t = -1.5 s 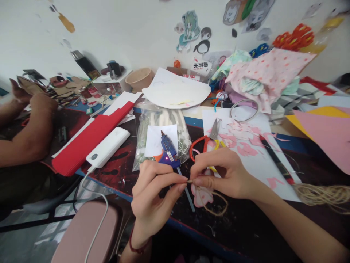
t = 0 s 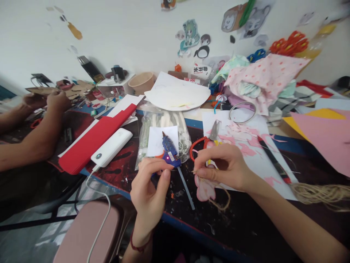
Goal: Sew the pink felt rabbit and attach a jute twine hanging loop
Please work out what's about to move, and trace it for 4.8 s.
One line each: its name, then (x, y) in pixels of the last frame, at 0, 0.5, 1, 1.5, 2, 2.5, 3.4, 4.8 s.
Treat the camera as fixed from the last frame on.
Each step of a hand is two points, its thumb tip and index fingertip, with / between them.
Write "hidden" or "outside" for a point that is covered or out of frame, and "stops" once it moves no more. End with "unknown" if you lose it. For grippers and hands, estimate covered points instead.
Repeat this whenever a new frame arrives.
pink felt rabbit with jute twine loop: (205, 188) (220, 173) (328, 92) hidden hidden hidden hidden hidden
left hand: (166, 169)/(171, 168) (179, 166)/(181, 178) (240, 79)/(242, 83) outside/(279, 32) unknown
right hand: (196, 174)/(196, 173) (210, 154)/(210, 151) (349, 46)/outside unknown

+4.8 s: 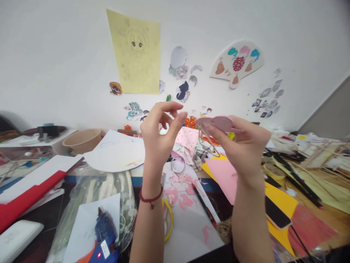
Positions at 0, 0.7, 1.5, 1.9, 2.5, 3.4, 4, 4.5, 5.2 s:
pink felt rabbit with jute twine loop: (215, 123) (222, 123) (206, 133) (191, 142) (188, 133) (185, 142) (187, 142) (187, 142) (190, 132)
left hand: (188, 113)/(185, 112) (203, 117)/(202, 120) (199, 121)/(193, 124) (193, 132)/(190, 133) (195, 142)/(183, 126) (185, 113)/(183, 125) (195, 130)/(184, 127) (196, 125)/(191, 128) (194, 120)/(194, 128)
right hand: (207, 126)/(206, 128) (213, 126)/(213, 127) (212, 125)/(209, 124) (195, 131)/(197, 141) (196, 125)/(196, 127) (191, 136)/(187, 141) (195, 131)/(194, 137) (193, 135)/(193, 134) (197, 132)/(193, 132)

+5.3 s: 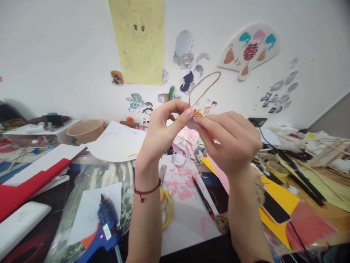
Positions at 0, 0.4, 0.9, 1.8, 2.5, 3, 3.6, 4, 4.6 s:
pink felt rabbit with jute twine loop: (192, 123) (192, 121) (193, 122) (194, 136) (194, 139) (195, 133) (189, 147) (186, 150) (190, 155)
left hand: (196, 110)/(194, 118) (193, 109)/(192, 116) (193, 110)/(188, 118) (199, 115)/(195, 121) (201, 115)/(194, 121) (196, 102)/(194, 116) (193, 115)/(191, 119) (176, 99)/(176, 107) (175, 85)/(180, 97)
right hand: (200, 124)/(196, 124) (201, 125)/(197, 126) (201, 122)/(196, 122) (208, 119)/(204, 113) (201, 125)/(195, 121) (201, 120)/(202, 121) (190, 138)/(190, 136) (189, 143)/(188, 139) (194, 146)/(192, 142)

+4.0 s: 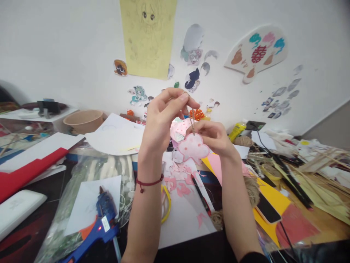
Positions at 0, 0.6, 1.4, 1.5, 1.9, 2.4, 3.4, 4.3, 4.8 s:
pink felt rabbit with jute twine loop: (194, 148) (201, 152) (197, 130) (199, 133) (197, 142) (201, 145) (195, 144) (215, 145) (221, 147)
left hand: (189, 94)/(189, 102) (195, 78)/(196, 92) (209, 88)/(201, 72) (211, 86)/(203, 74) (197, 69)/(188, 79) (179, 61)/(186, 77) (223, 108)/(213, 123) (226, 93)/(217, 114) (222, 90)/(221, 108)
right hand: (196, 140)/(195, 137) (203, 143)/(200, 140) (200, 126)/(199, 113) (198, 125)/(199, 118) (196, 131)/(199, 129) (201, 136)/(204, 135) (218, 124)/(208, 131) (219, 129)/(211, 140) (222, 132)/(215, 153)

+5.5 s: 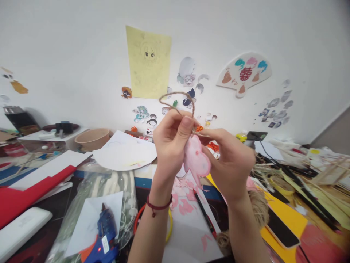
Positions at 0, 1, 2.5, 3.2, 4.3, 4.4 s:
pink felt rabbit with jute twine loop: (196, 159) (202, 163) (227, 152) (222, 150) (224, 159) (223, 160)
left hand: (192, 114)/(193, 128) (199, 116)/(199, 132) (230, 138)/(232, 134) (223, 142)/(231, 138) (262, 161)/(234, 144) (262, 166)/(235, 146)
right hand: (195, 144)/(196, 136) (199, 155)/(200, 162) (242, 126)/(238, 131) (251, 126)/(248, 131) (258, 130)/(249, 143) (253, 129)/(244, 147)

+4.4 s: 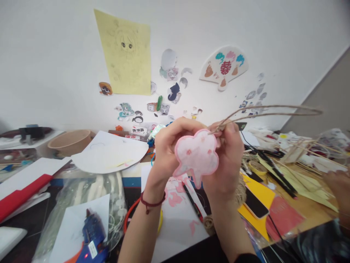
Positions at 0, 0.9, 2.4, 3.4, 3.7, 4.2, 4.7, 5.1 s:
pink felt rabbit with jute twine loop: (196, 154) (190, 143) (199, 147) (192, 145) (189, 143) (191, 137) (193, 146) (197, 153)
left hand: (219, 159)/(205, 140) (196, 132)/(194, 132) (196, 131)/(197, 135) (193, 128)/(192, 130) (190, 126)/(189, 129) (190, 125)/(189, 132) (192, 129)/(193, 135) (199, 134)/(200, 140)
right hand: (223, 123)/(216, 140) (208, 125)/(207, 123) (206, 130)/(204, 127) (200, 131)/(196, 133) (197, 131)/(195, 132) (189, 135)/(190, 123) (201, 128)/(203, 128) (202, 128)/(204, 131)

